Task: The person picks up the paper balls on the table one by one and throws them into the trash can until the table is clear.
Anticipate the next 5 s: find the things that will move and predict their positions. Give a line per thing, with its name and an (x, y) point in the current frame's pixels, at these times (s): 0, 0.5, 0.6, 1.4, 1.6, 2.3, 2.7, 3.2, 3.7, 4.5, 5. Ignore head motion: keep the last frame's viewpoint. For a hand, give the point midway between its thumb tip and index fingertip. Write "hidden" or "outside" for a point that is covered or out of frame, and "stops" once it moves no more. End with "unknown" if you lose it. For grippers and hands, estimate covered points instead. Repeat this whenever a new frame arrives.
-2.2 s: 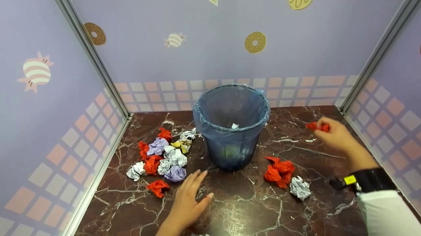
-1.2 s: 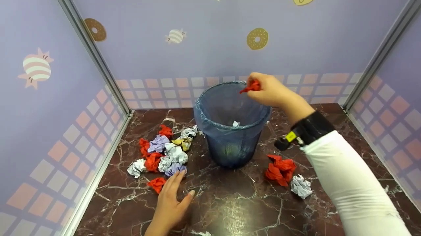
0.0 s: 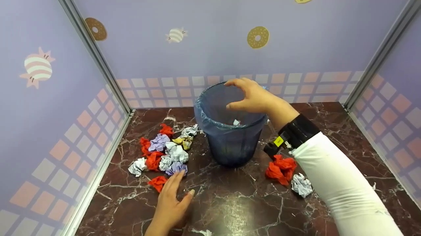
white crumpled paper ball: (301, 185) (301, 185) (301, 185) (301, 185) (301, 185) (301, 182) (302, 181) (307, 175) (320, 121) (256, 75) (231, 93)
left hand: (187, 178) (190, 178) (190, 178) (216, 181) (218, 182) (219, 183) (220, 184) (221, 183) (207, 170) (180, 168) (173, 175)
right hand: (225, 93) (245, 97) (255, 101) (292, 159) (291, 169) (293, 182) (295, 182) (299, 174) (308, 124) (248, 80) (226, 95)

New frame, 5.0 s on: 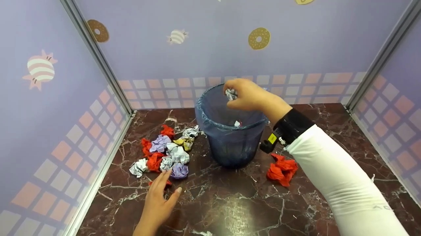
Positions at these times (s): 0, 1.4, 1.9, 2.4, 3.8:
white crumpled paper ball: (232, 94) (232, 123) stops
red crumpled paper ball: (286, 165) (286, 165) (286, 165) (284, 163) (306, 143)
left hand: (174, 176) (226, 175) (258, 198) (266, 208) (249, 187)
right hand: (227, 97) (276, 97) (288, 132) (278, 161) (299, 140)

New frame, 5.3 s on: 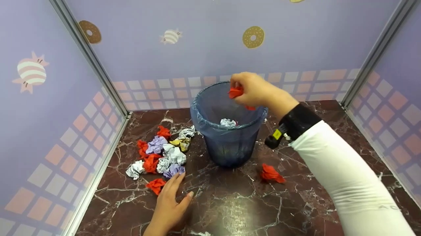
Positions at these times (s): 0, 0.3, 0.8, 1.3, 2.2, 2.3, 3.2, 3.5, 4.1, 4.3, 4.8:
red crumpled paper ball: (239, 95) (235, 99) (242, 121) stops
red crumpled paper ball: (271, 174) (271, 174) (271, 174) (271, 174) (271, 174) (268, 173) (269, 175) (276, 170) (297, 120) (294, 99) (245, 83)
left hand: (187, 179) (186, 181) (186, 180) (196, 176) (251, 205) (251, 205) (248, 203) (244, 199) (224, 183) (214, 178) (190, 180)
right hand: (234, 93) (229, 96) (224, 92) (249, 99) (261, 165) (261, 169) (267, 175) (274, 169) (290, 122) (287, 104) (243, 86)

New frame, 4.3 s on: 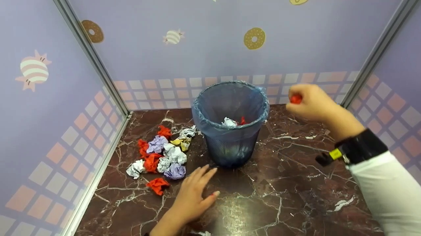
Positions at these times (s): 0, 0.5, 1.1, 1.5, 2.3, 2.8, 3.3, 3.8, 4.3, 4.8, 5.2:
red crumpled paper ball: (296, 99) (248, 82) (233, 89) hidden hidden hidden hidden hidden hidden hidden hidden
red crumpled paper ball: (157, 186) (157, 186) (157, 186) (157, 186) (164, 184) (159, 187) (153, 188) (152, 187) (154, 154) (190, 102) (224, 96)
left hand: (215, 178) (191, 179) (185, 179) (181, 175) (170, 175) (162, 186) (154, 189) (153, 187) (154, 156) (189, 106) (222, 99)
right hand: (288, 104) (245, 86) (224, 90) (216, 95) (238, 156) (207, 187) (200, 195) (210, 179) (248, 150) (289, 133) (300, 133)

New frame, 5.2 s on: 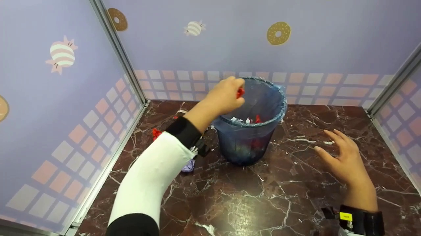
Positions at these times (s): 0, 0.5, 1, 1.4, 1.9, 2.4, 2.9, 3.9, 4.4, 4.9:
red crumpled paper ball: (240, 92) (249, 96) (244, 121) stops
white crumpled paper ball: (148, 157) (148, 157) (148, 157) (148, 157) (148, 157) (148, 157) (153, 152) (150, 157) (147, 133) (181, 90)
left hand: (237, 95) (246, 98) (259, 90) (244, 79) (187, 81) (154, 125) (153, 146) (151, 156) (150, 133) (180, 95)
right hand: (317, 137) (318, 137) (317, 136) (310, 138) (277, 148) (228, 167) (210, 177) (219, 174) (239, 160) (281, 143)

